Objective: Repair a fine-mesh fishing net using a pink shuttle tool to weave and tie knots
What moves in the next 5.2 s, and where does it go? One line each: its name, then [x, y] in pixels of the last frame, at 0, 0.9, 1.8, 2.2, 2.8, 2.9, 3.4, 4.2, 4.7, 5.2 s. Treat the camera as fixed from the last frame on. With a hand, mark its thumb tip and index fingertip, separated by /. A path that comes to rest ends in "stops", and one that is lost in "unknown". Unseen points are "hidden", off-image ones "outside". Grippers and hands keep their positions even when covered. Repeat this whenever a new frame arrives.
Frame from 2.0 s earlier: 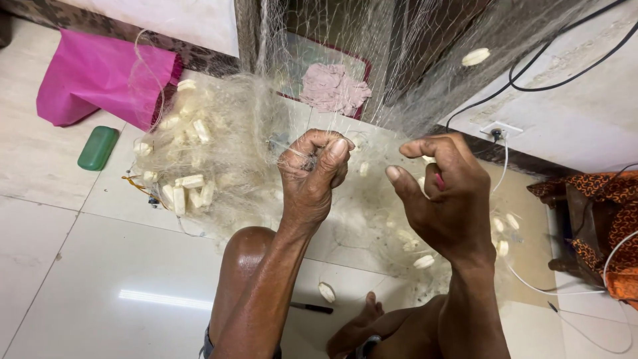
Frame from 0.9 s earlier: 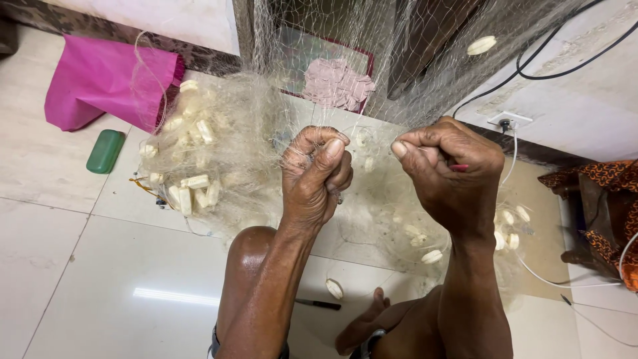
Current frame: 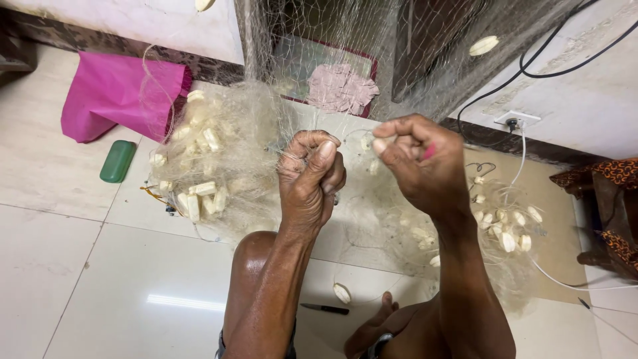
pink netting shuttle: [429, 152] [417, 158] [417, 165] [441, 175] [415, 167] [414, 166] [410, 169] [411, 167] [412, 171] [407, 171]
left hand: [328, 146]/[333, 144] [313, 134]/[317, 134] [331, 142]/[335, 142] [328, 147]/[332, 143] [342, 165]/[339, 146] [343, 165]/[338, 150] [339, 162]/[336, 154] [346, 162]/[344, 157] [347, 168]/[341, 154] [342, 167]/[338, 157]
right hand: [377, 143]/[377, 131] [371, 161]/[376, 162] [372, 165]/[375, 165] [389, 177]/[402, 179] [389, 144]/[374, 153] [389, 143]/[374, 149] [387, 141]/[371, 145] [398, 134]/[382, 137] [392, 142]/[375, 148] [384, 145]/[370, 150]

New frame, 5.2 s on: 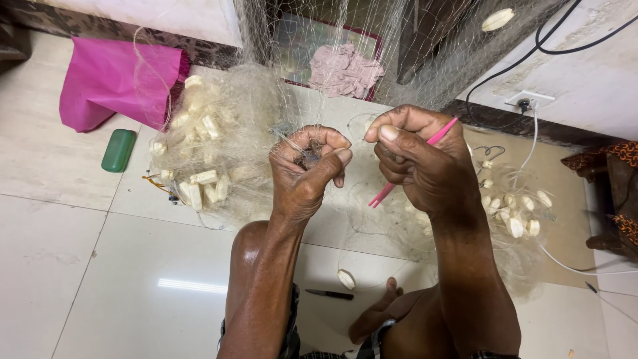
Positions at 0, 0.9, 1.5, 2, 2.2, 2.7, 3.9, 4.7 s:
pink netting shuttle: [414, 162] [415, 197] [475, 182] [431, 189] [413, 173] [427, 182] [491, 124] [538, 151]
fine-mesh fishing net: [314, 102] [288, 93] [276, 89] [275, 83] [271, 83] [269, 87] [300, 98] [305, 96]
left hand: [344, 157]/[340, 146] [303, 129]/[323, 133] [269, 121]/[292, 123] [260, 111]/[288, 115] [255, 109]/[284, 113] [252, 111]/[280, 114] [306, 123]/[329, 128] [313, 126]/[322, 125]
right hand: [389, 134]/[374, 139] [402, 165]/[402, 206] [537, 130]/[472, 149] [425, 186]/[418, 168] [423, 182]/[413, 179] [418, 180]/[425, 185] [502, 134]/[484, 129] [531, 175]/[519, 169]

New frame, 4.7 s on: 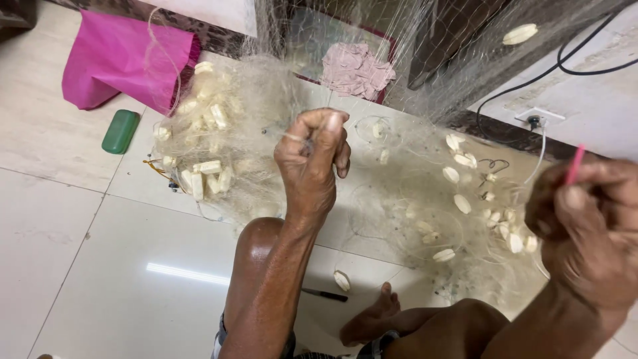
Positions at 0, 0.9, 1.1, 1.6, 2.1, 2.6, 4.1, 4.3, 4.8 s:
pink netting shuttle: [575, 168] [428, 258] [407, 271] [416, 173] [404, 167] [411, 165] [477, 217] [577, 298] [577, 237]
fine-mesh fishing net: [327, 92] [356, 102] [347, 97] [332, 99] [334, 100] [339, 99] [349, 99] stops
left hand: [334, 125]/[343, 124] [400, 165]/[389, 143] [344, 133]/[375, 133] [325, 130]/[362, 132] [337, 133]/[377, 140] [334, 132]/[375, 138] [374, 164]/[381, 138] [371, 168]/[377, 142] [375, 166]/[376, 148]

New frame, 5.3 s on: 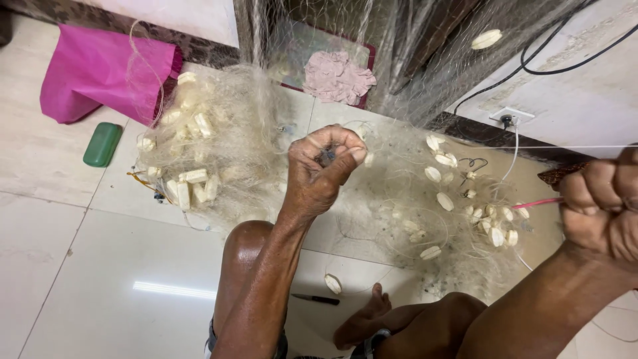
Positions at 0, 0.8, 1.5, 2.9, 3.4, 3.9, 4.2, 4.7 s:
pink netting shuttle: [540, 202] [455, 164] [406, 160] [376, 151] [394, 150] [512, 173] [534, 192] [528, 234]
fine-mesh fishing net: [334, 105] [322, 97] [333, 102] [340, 105] [342, 103] [341, 102] [339, 104] [331, 102]
left hand: [359, 154]/[357, 149] [321, 135]/[354, 140] [315, 132]/[356, 135] [334, 139]/[369, 133] [355, 136]/[377, 127] [337, 136]/[371, 134] [354, 167]/[365, 135] [350, 167]/[361, 136]
right hand: outside [461, 173]/[445, 190] [395, 159]/[403, 151] [362, 146]/[371, 132] [395, 151]/[396, 146] [636, 177]/[613, 159] [496, 191]/[481, 186] [572, 240]/[563, 236]

